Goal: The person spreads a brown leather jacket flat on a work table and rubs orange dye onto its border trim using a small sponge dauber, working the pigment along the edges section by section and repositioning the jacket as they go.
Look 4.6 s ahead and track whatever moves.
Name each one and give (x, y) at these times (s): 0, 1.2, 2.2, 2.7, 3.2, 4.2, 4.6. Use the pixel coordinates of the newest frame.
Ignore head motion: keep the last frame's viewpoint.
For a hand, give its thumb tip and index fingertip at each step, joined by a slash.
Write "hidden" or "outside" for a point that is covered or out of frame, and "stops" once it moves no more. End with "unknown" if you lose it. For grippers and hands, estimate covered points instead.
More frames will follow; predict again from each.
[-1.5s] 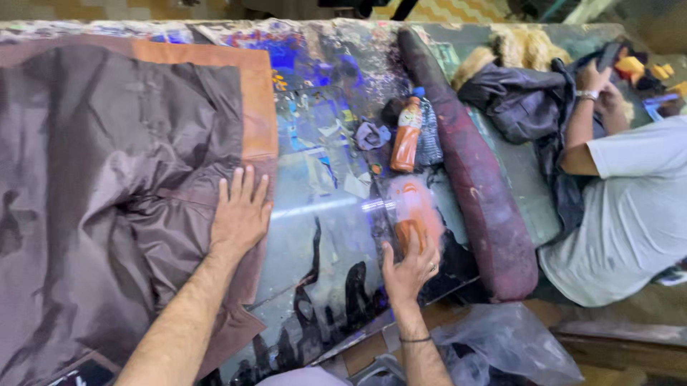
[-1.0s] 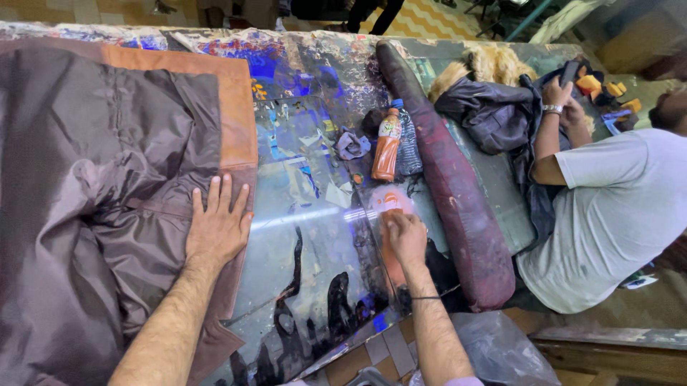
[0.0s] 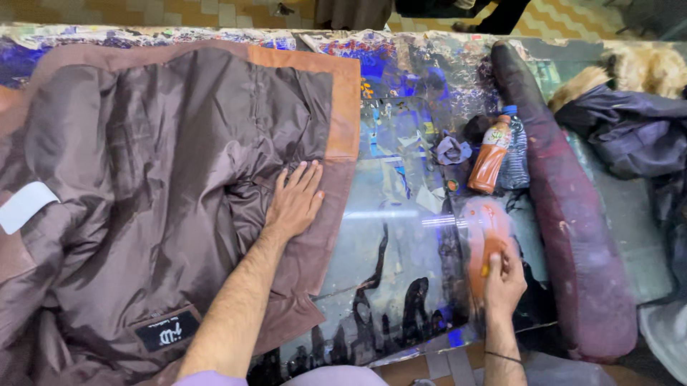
small orange sponge dauber: (493, 261) (337, 167) (317, 160) (323, 172) (314, 171) (311, 165) (304, 168)
left hand: (325, 193)/(320, 162) (299, 190)/(304, 158) (292, 195)/(297, 161) (291, 197)/(298, 168) (290, 197)/(290, 178) stops
right hand: (487, 252)/(493, 241) (343, 186)/(330, 182) (328, 170)/(317, 162) (327, 182)/(323, 170) (315, 180)/(308, 170) stops

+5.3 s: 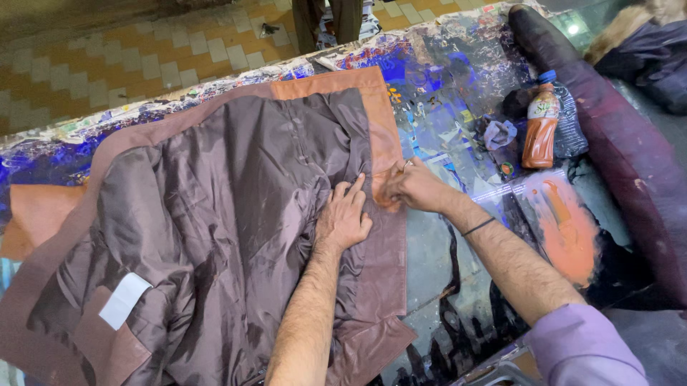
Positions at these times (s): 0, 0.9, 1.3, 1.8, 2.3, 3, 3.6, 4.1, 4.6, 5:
small orange sponge dauber: (391, 191) (379, 193) (395, 170) (397, 223) (386, 200) (390, 242) (407, 192) (410, 222) (409, 238) (399, 224)
left hand: (365, 218)/(360, 198) (366, 218)/(361, 199) (367, 218)/(362, 198) (366, 219)/(366, 197) (355, 223)/(356, 195) (361, 220)/(362, 192) (416, 278)/(376, 241) (423, 277)/(381, 238) (422, 291)/(383, 253) (424, 299)/(379, 262)
right hand: (391, 207)/(383, 202) (397, 198)/(387, 192) (404, 187)/(394, 180) (415, 228)/(403, 222) (395, 217)/(385, 211) (408, 246)/(396, 243) (417, 209)/(404, 206) (431, 228)/(413, 228) (426, 240)/(415, 236) (419, 218)/(405, 217)

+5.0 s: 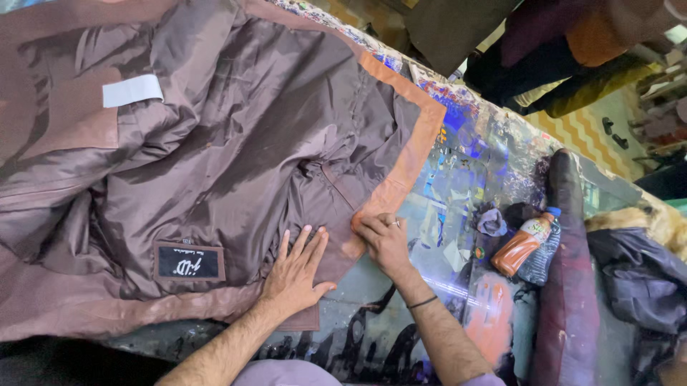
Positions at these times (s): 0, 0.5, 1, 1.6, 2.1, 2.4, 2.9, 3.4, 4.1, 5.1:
small orange sponge dauber: (359, 222) (398, 190) (384, 192) (389, 196) (382, 197) (371, 203) (368, 208) (356, 231) (340, 231) (324, 248)
left hand: (333, 288)/(323, 232) (359, 220)/(364, 195) (353, 213)/(358, 189) (345, 208)/(356, 184) (345, 208)/(355, 182) (344, 210)/(356, 184) (343, 209)/(355, 183) (329, 218)/(340, 195) (325, 215)/(336, 191) (309, 221)/(325, 196)
right hand: (377, 229)/(368, 219) (393, 207)/(389, 199) (380, 203)/(380, 196) (383, 206)/(382, 199) (379, 210)/(376, 202) (370, 215)/(368, 207) (366, 221)/(365, 213) (357, 245)/(352, 234) (346, 241)/(343, 233) (333, 255)/(329, 245)

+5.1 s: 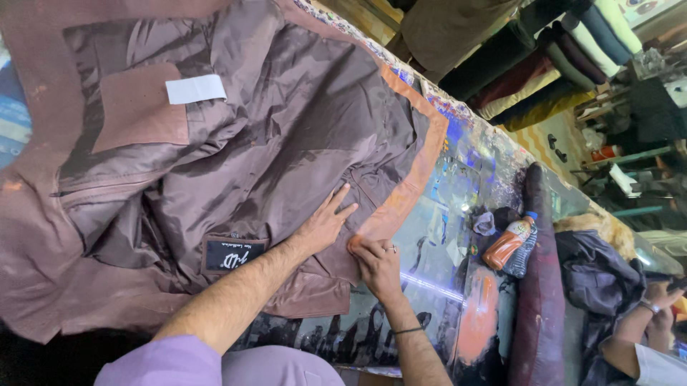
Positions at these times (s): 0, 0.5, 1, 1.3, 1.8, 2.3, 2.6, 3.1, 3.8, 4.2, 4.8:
small orange sponge dauber: (354, 243) (385, 248) (364, 236) (362, 248) (359, 236) (371, 251) (371, 235) (371, 222) (374, 207) (396, 190) (375, 216)
left hand: (350, 218)/(365, 197) (343, 239)/(364, 212) (341, 282)/(339, 226) (339, 282)/(338, 227) (335, 280)/(335, 225) (325, 281)/(328, 225) (322, 278)/(327, 224) (335, 226)/(349, 198) (334, 216)/(348, 190) stops
right hand: (362, 250)/(359, 241) (387, 260)/(376, 253) (371, 244)/(367, 234) (372, 257)/(362, 247) (360, 250)/(355, 241) (366, 268)/(360, 255) (361, 250)/(357, 241) (366, 239)/(366, 228) (380, 218)/(375, 205) (398, 202)/(391, 193) (382, 224)/(376, 214)

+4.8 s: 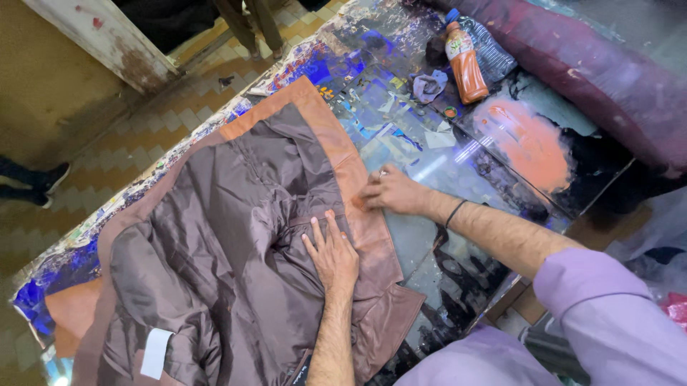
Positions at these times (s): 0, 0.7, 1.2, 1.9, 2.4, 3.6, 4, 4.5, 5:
small orange sponge dauber: (362, 200) (443, 180) (515, 105) (544, 147) (545, 167) (394, 256) (396, 275) (392, 280) (398, 269)
left hand: (344, 236)/(327, 212) (355, 245)/(338, 221) (436, 293)/(404, 265) (424, 282)/(417, 271) (436, 304)/(429, 289) (414, 301)/(360, 275) (401, 320)/(380, 303) (388, 323)/(379, 306) (390, 311)/(384, 304)
right hand: (373, 197)/(360, 198) (454, 196)/(441, 188) (518, 103)/(513, 99) (544, 141)/(541, 135) (544, 158)/(540, 147) (411, 262)/(399, 268) (413, 264)/(401, 270) (411, 271)/(397, 274) (416, 278)/(400, 278)

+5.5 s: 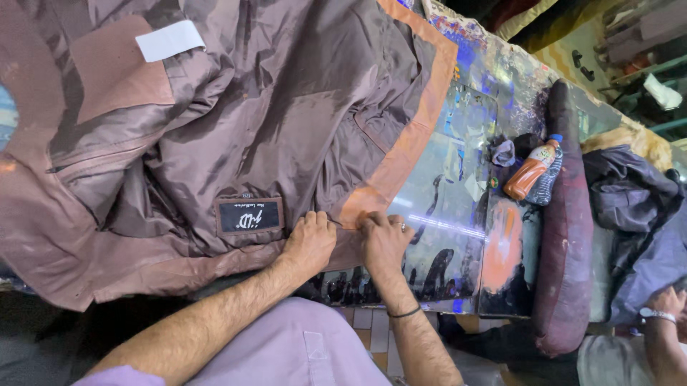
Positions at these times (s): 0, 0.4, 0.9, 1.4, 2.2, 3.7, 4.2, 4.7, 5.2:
small orange sponge dauber: (365, 220) (378, 218) (368, 227) (368, 230) (362, 220) (359, 195) (370, 182) (369, 184) (382, 176)
left hand: (321, 246)/(322, 230) (328, 243)/(322, 231) (344, 259)/(342, 238) (343, 280)/(354, 257) (344, 272)/(348, 259) (349, 194)/(364, 164) (336, 194)/(354, 159) stops
right hand: (359, 233)/(354, 226) (383, 229)/(375, 220) (379, 241)/(371, 231) (380, 247)/(372, 235) (376, 227)/(369, 219) (368, 201)/(364, 192) (364, 194)/(364, 187) (365, 191)/(367, 186) (380, 182)/(382, 177)

